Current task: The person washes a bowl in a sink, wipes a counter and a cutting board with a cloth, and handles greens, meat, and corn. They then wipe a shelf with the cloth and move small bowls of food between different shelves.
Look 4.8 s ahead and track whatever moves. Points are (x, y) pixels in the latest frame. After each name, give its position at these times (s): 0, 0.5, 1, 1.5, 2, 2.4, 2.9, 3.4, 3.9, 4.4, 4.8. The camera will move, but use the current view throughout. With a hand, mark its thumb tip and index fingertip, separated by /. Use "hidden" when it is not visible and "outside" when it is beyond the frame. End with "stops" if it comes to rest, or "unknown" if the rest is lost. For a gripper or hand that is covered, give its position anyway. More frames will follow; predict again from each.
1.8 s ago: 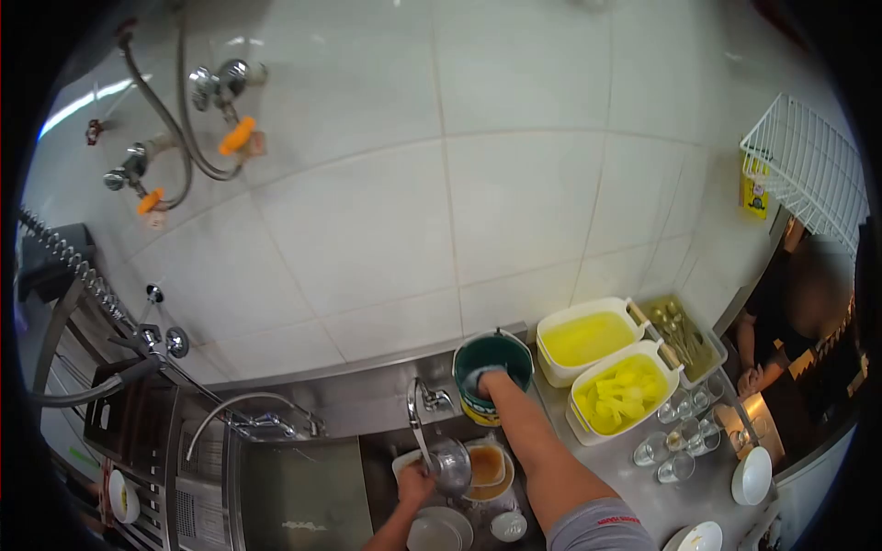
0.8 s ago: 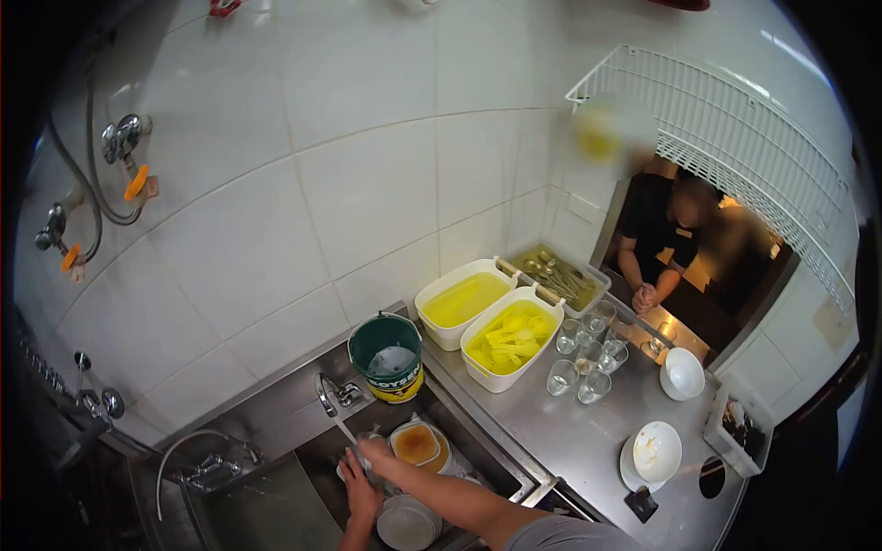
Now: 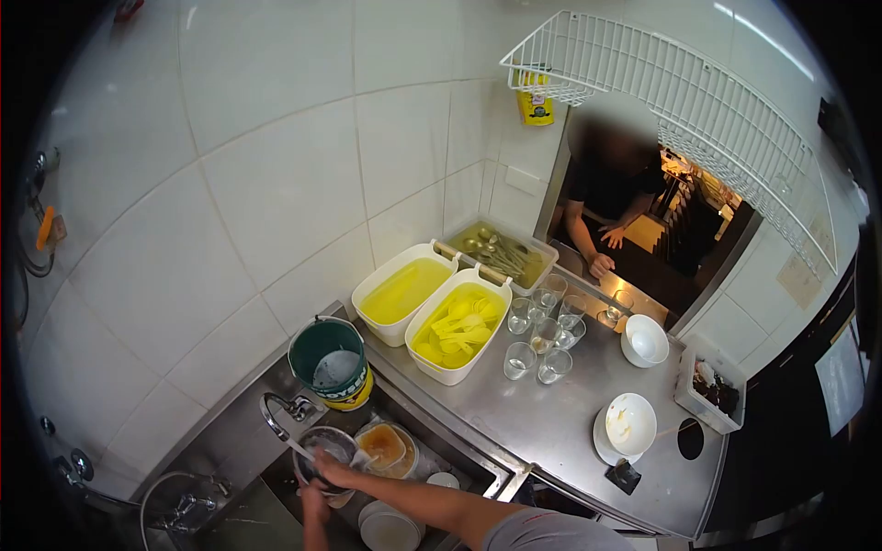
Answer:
empty stainless steel bowl: (325, 456) (340, 461) (329, 467) (318, 472) (327, 462) (320, 465) (323, 472) (331, 468) (353, 483) (337, 467) (345, 468)
blue sponge: hidden hidden hidden (317, 488) (311, 465) (325, 485) (337, 483) hidden hidden hidden hidden
left hand: (321, 486)/(305, 467) (315, 475)/(315, 472) (309, 471)/(306, 472) (303, 484)/(304, 476) (323, 486)/(320, 471) (320, 488)/(293, 455) (312, 486)/(294, 460) (311, 479)/(305, 451) (327, 488)/(325, 468) (335, 485)/(319, 474) (319, 469)/(318, 459)
right hand: (312, 463)/(314, 456) (318, 470)/(319, 466) (321, 484)/(317, 476) (304, 485)/(304, 478) (308, 468)/(311, 457) (323, 493)/(315, 482) (347, 482)/(328, 473) (339, 448)/(342, 435) (345, 458)/(333, 449) (359, 465)/(368, 457) (343, 444)/(336, 431)

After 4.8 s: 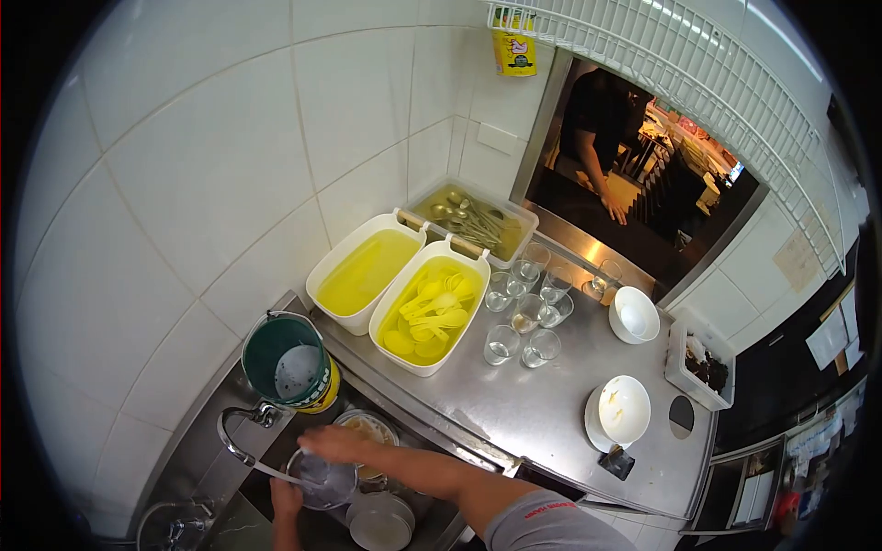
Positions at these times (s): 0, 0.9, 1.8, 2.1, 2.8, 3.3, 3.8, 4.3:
blue sponge: hidden (321, 489) (350, 491) (335, 454) (341, 455) (346, 455) (327, 453) hidden
left hand: (295, 482)/(292, 470) (312, 503)/(286, 476) (319, 507)/(282, 484) (355, 509)/(337, 499) (286, 479)/(296, 472) (304, 472)/(283, 464) (311, 495)/(291, 473) (314, 492)/(292, 465)
right hand: (315, 454)/(306, 441) (326, 490)/(315, 472) (333, 475)/(342, 473) (337, 461)/(339, 438) (342, 479)/(346, 465) (344, 469)/(349, 447) (334, 465)/(329, 449) (340, 470)/(329, 455)

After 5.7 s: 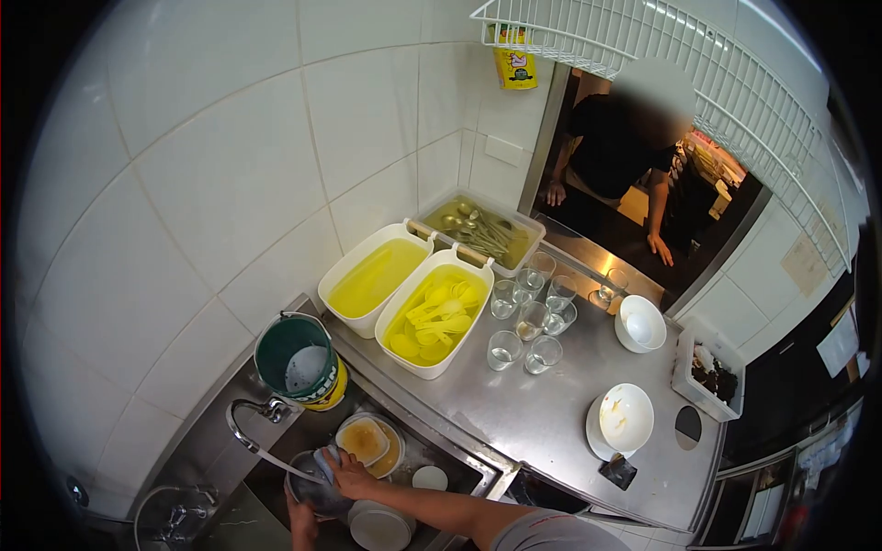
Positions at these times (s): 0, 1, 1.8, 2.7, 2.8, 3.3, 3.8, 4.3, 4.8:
empty stainless steel bowl: (318, 485) (333, 483) (344, 489) (333, 482) (345, 496) (324, 465) (311, 484) (319, 456) (306, 498)
blue sponge: (325, 460) hidden hidden (364, 480) (357, 469) (306, 471) (310, 491) (283, 365) (294, 370)
left hand: (313, 503)/(291, 475) (312, 488)/(308, 486) (320, 496)/(311, 485) (328, 503)/(314, 487) (326, 507)/(314, 484) (318, 492)/(321, 486) (309, 507)/(293, 486) (310, 470)/(304, 452) (322, 513)/(320, 512)
right hand: (333, 474)/(332, 450) (324, 464)/(319, 458) (344, 472)/(334, 463) (353, 477)/(357, 463) (354, 476)/(349, 457) (312, 482)/(303, 465) (332, 501)/(320, 493) (280, 376)/(279, 363) (272, 467)/(281, 472)

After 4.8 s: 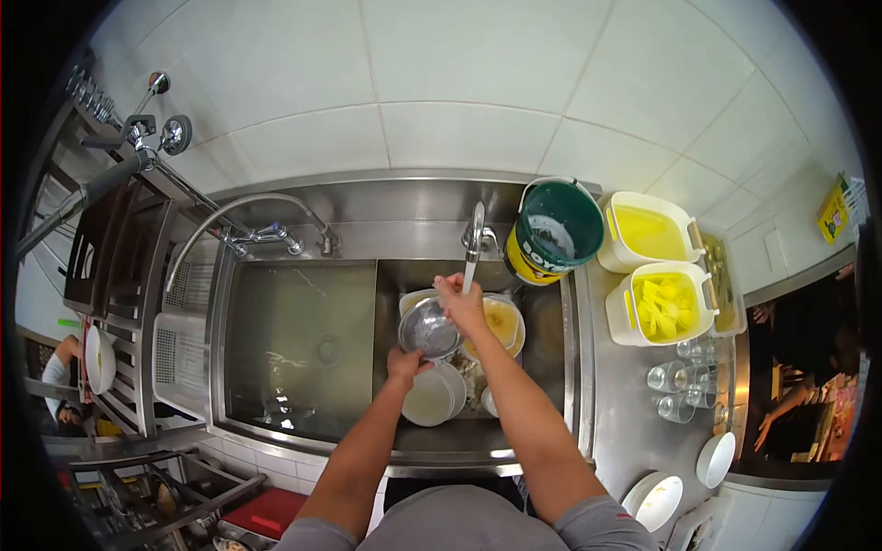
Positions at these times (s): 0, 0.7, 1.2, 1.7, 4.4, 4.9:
empty stainless steel bowl: (430, 328) (467, 298) (445, 352) (430, 406) hidden hidden
left hand: (421, 349)/(417, 346) (463, 304)/(461, 301) (429, 365)/(425, 362) (406, 432)/(404, 434) unknown
right hand: (442, 281)/(444, 291) (497, 280)/(489, 274) (504, 229)/(502, 223) (534, 377)/(526, 372) unknown

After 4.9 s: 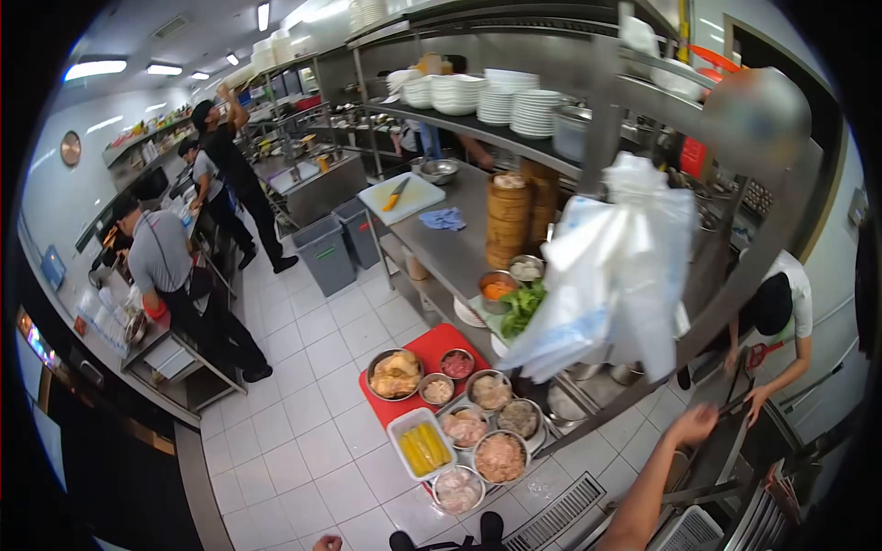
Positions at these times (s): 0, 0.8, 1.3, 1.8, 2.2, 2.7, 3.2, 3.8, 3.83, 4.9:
blue cleaning cloth: (442, 219) (442, 219) (442, 219) (442, 219) (441, 218) (466, 194) (381, 243) (430, 249) (437, 255) (440, 335)
left hand: (341, 541)/(339, 540) (255, 415)/(256, 413) (243, 477)/(244, 481) (276, 346)/(277, 353) (305, 227)/(305, 229) (359, 211)/(364, 219) (369, 206)/(369, 215) (358, 253)/(356, 258) (355, 256)/(353, 262) (356, 271)/(359, 273)
right hand: (705, 404)/(713, 403) (454, 468)/(456, 462) (322, 369)/(326, 366) (349, 274)/(353, 274) (431, 210)/(444, 208) (457, 197)/(462, 191) (375, 237)/(382, 232) (410, 254)/(422, 243) (416, 260)/(429, 249) (429, 329)/(442, 326)

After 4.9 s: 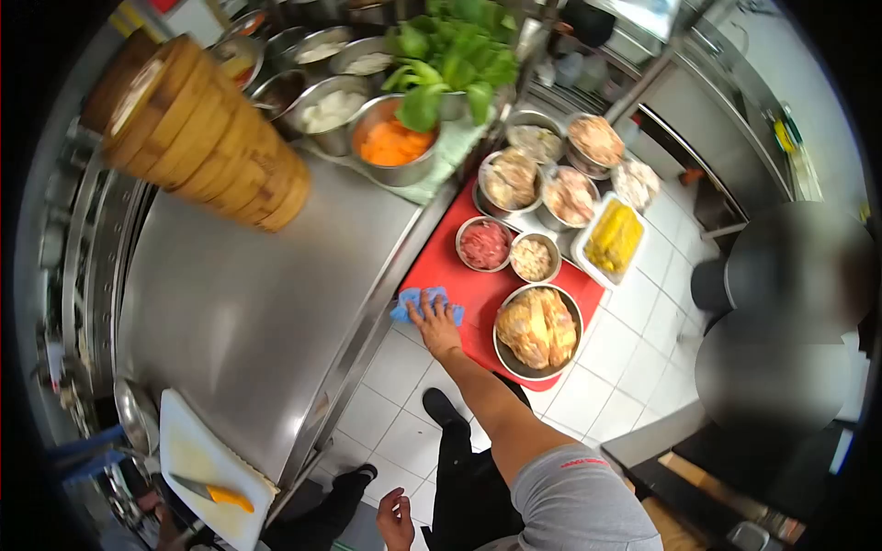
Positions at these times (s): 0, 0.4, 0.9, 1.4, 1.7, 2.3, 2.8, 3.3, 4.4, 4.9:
blue cleaning cloth: (425, 306) (456, 427) (344, 386) (267, 299) (259, 304) (259, 304) (259, 304) (259, 304) (248, 314) (335, 322)
large steel bowl of yellow chicken: (537, 331) (537, 331) (537, 331) (549, 331) (551, 330) (551, 330) (552, 330) (554, 314) (536, 319) (536, 319)
small steel bowl of red meat: (484, 244) (484, 244) (484, 244) (484, 244) (484, 244) (477, 250) (545, 249) (496, 247) (469, 242) (469, 242)
left hand: (406, 501)/(402, 495) (409, 441)/(403, 437) (332, 371)/(325, 364) (264, 295)/(239, 291) (368, 321)/(357, 299) (460, 259)/(455, 264) (523, 249)/(518, 252) (476, 241)/(471, 241) (178, 435)/(169, 421) (246, 443)/(227, 412)
right hand: (424, 327)/(412, 305) (463, 433)/(460, 414) (541, 391)/(525, 391) (567, 365)/(557, 372) (577, 369)/(563, 369) (577, 388)/(558, 389) (575, 366)/(563, 367) (579, 349)/(564, 351) (241, 339)/(223, 309) (334, 345)/(327, 307)

